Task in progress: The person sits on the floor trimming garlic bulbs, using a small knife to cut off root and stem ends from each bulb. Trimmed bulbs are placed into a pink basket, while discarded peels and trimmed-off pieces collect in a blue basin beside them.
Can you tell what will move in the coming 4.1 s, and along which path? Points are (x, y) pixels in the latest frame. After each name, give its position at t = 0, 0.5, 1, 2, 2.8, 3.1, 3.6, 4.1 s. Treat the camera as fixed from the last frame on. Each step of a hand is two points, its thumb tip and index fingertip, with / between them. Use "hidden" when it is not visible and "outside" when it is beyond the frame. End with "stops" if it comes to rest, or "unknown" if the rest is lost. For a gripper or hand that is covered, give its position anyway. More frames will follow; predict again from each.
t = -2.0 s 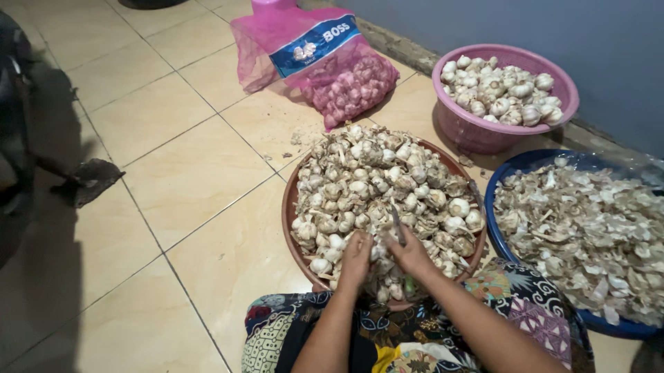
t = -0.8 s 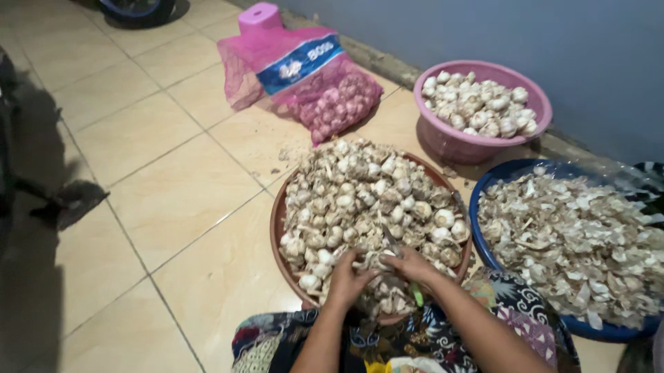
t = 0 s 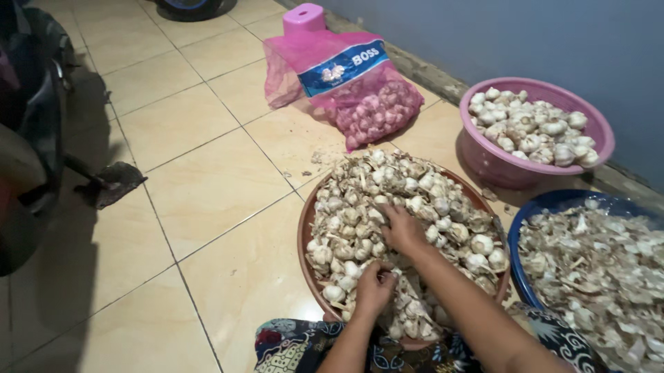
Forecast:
small knife with green handle: hidden hidden (403, 251) hidden hidden (489, 263) (481, 253) (474, 244)
white garlic bulb: (382, 213) (384, 249) (387, 277) (375, 285) (443, 271) (449, 259) (443, 251) (451, 246)
left hand: (396, 274)/(391, 268) (376, 250)/(382, 246) (396, 284)/(385, 262) (368, 278)/(375, 265) (453, 272)/(436, 261) (451, 253)/(446, 247) (444, 244)/(436, 243) (449, 249)/(450, 236)
right hand: (380, 227)/(377, 206) (381, 258)/(387, 237) (391, 266)/(395, 258) (397, 297)/(391, 272) (456, 267)/(448, 251) (489, 247)/(476, 231) (459, 254)/(452, 243) (479, 241)/(469, 239)

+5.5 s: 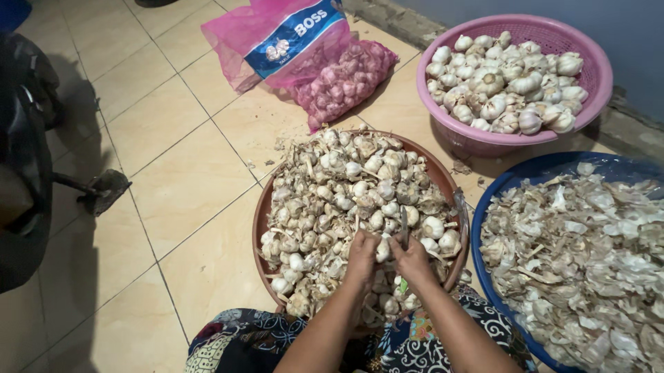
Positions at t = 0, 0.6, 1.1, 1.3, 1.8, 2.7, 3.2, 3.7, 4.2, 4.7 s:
small knife with green handle: (405, 234) (406, 236) (411, 234) (406, 239) (399, 238) (405, 240) (411, 243) (432, 205) hidden hidden
white garlic bulb: (383, 250) (385, 249) (385, 246) (382, 244) (374, 239) (376, 247) (390, 246) (470, 99) hidden hidden
left hand: (378, 234)/(375, 238) (380, 237)/(379, 239) (373, 231)/(376, 228) (390, 254)/(377, 231) (376, 240)/(367, 233) (353, 230)/(368, 233) (359, 240)/(367, 238) (326, 245)/(334, 247) (297, 266)/(301, 266) (304, 282)/(299, 278)
right hand: (389, 239)/(389, 243) (388, 239)/(391, 241) (394, 231)/(392, 234) (388, 239)/(392, 238) (385, 242)/(387, 235) (385, 241)/(390, 236) (390, 249)/(403, 238) (407, 206)/(413, 197) (323, 298)/(331, 265) (346, 264)/(354, 228)

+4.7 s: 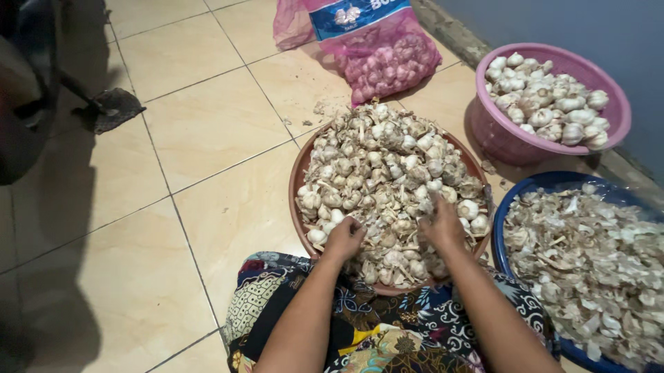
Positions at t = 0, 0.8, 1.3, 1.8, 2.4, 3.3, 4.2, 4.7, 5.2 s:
small knife with green handle: hidden hidden (397, 231) (419, 227) (393, 227) (402, 225) (393, 232) (416, 223) (410, 233)
white garlic bulb: hidden (378, 232) (381, 242) (378, 234) (370, 241) (377, 238) (373, 246) (383, 238) (379, 230)
left hand: (368, 228)/(359, 225) (373, 218)/(377, 211) (377, 226)/(378, 227) (373, 222)/(378, 220) (370, 219)/(370, 226) (371, 222)/(378, 219) (376, 221)/(377, 224) (386, 246)/(377, 226) (378, 232)/(376, 217)
right hand: (418, 216)/(432, 186) (380, 223)/(381, 218) (382, 236)/(385, 216) (401, 217)/(399, 216) (370, 228)/(375, 231) (378, 226)/(380, 229) (373, 228)/(373, 230) (394, 215)/(398, 219) (386, 229)/(388, 228)

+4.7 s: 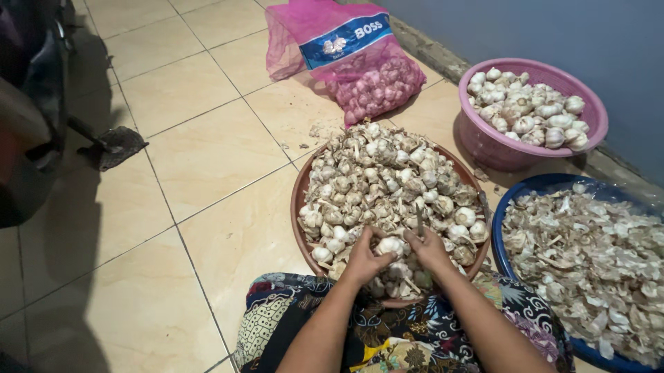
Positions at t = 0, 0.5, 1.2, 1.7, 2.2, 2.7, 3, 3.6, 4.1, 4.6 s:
small knife with green handle: (420, 230) (416, 239) (414, 244) (492, 166) hidden hidden hidden hidden (424, 230) hidden
left hand: (394, 255)/(382, 236) (385, 242)/(381, 228) (403, 258)/(391, 232) (382, 237)/(378, 229) (376, 241)/(371, 233) (377, 247)/(373, 241) (380, 247)/(375, 241) (380, 246)/(375, 241) (390, 241)/(388, 232) (389, 240)/(388, 236)
right hand: (398, 224)/(402, 228) (392, 237)/(394, 237) (389, 241)/(390, 242) (465, 148)/(472, 138) (392, 280)/(397, 263) (402, 252)/(407, 248) (398, 278)/(399, 262) (397, 270)/(402, 253) (396, 238)/(403, 227) (389, 241)/(391, 221)

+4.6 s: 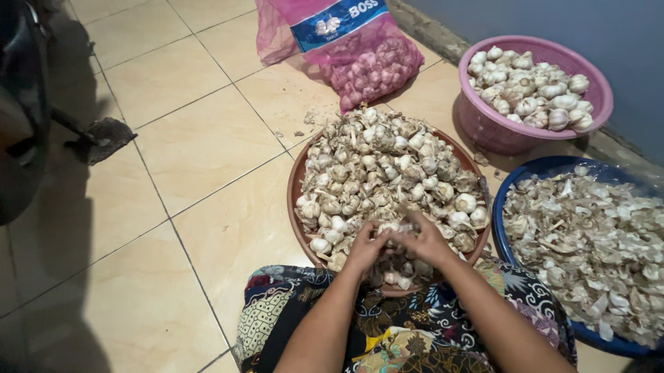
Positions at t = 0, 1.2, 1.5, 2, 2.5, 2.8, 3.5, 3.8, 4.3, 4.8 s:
small knife with green handle: hidden (407, 225) (406, 226) (417, 224) (418, 224) hidden hidden hidden hidden (416, 260)
white garlic bulb: (389, 230) (387, 245) (386, 241) (396, 238) (388, 232) (387, 239) (387, 245) (375, 234) (379, 232) (379, 221)
left hand: (390, 229)/(389, 224) (380, 225)/(384, 218) (385, 231)/(377, 219) (401, 248)/(386, 228) (389, 230)/(383, 220) (382, 224)/(382, 225) (375, 224)/(386, 227) (363, 217)/(374, 216) (373, 225)/(374, 215) (386, 228)/(371, 209)
right hand: (390, 231)/(392, 210) (385, 223)/(387, 217) (387, 226)/(388, 225) (395, 222)/(395, 226) (396, 221)/(396, 216) (381, 240)/(387, 233) (390, 225)/(394, 215) (398, 235)/(393, 220) (399, 232)/(394, 216) (398, 230)/(390, 212)

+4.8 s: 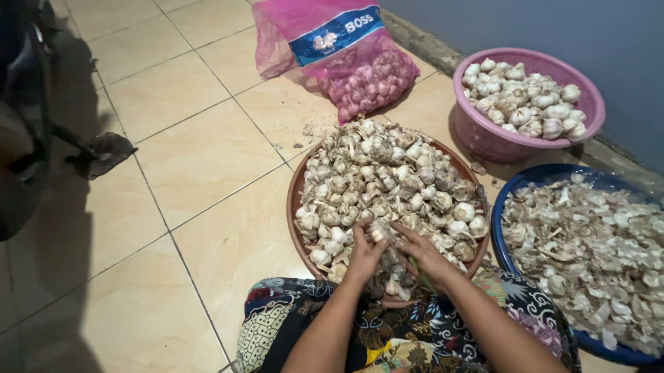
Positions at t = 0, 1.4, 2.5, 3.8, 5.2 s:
small knife with green handle: (417, 271) (420, 243) hidden (485, 195) hidden
white garlic bulb: (379, 232) (395, 242) (388, 231) (464, 169) hidden
left hand: (386, 239)/(370, 221) (392, 246)/(388, 238) (391, 242)/(382, 228) (386, 235)/(386, 234) (393, 241)/(394, 236)
right hand: (398, 241)/(389, 223) (403, 237)/(400, 241) (408, 231)/(402, 219) (469, 176)/(459, 174) (403, 243)/(408, 242)

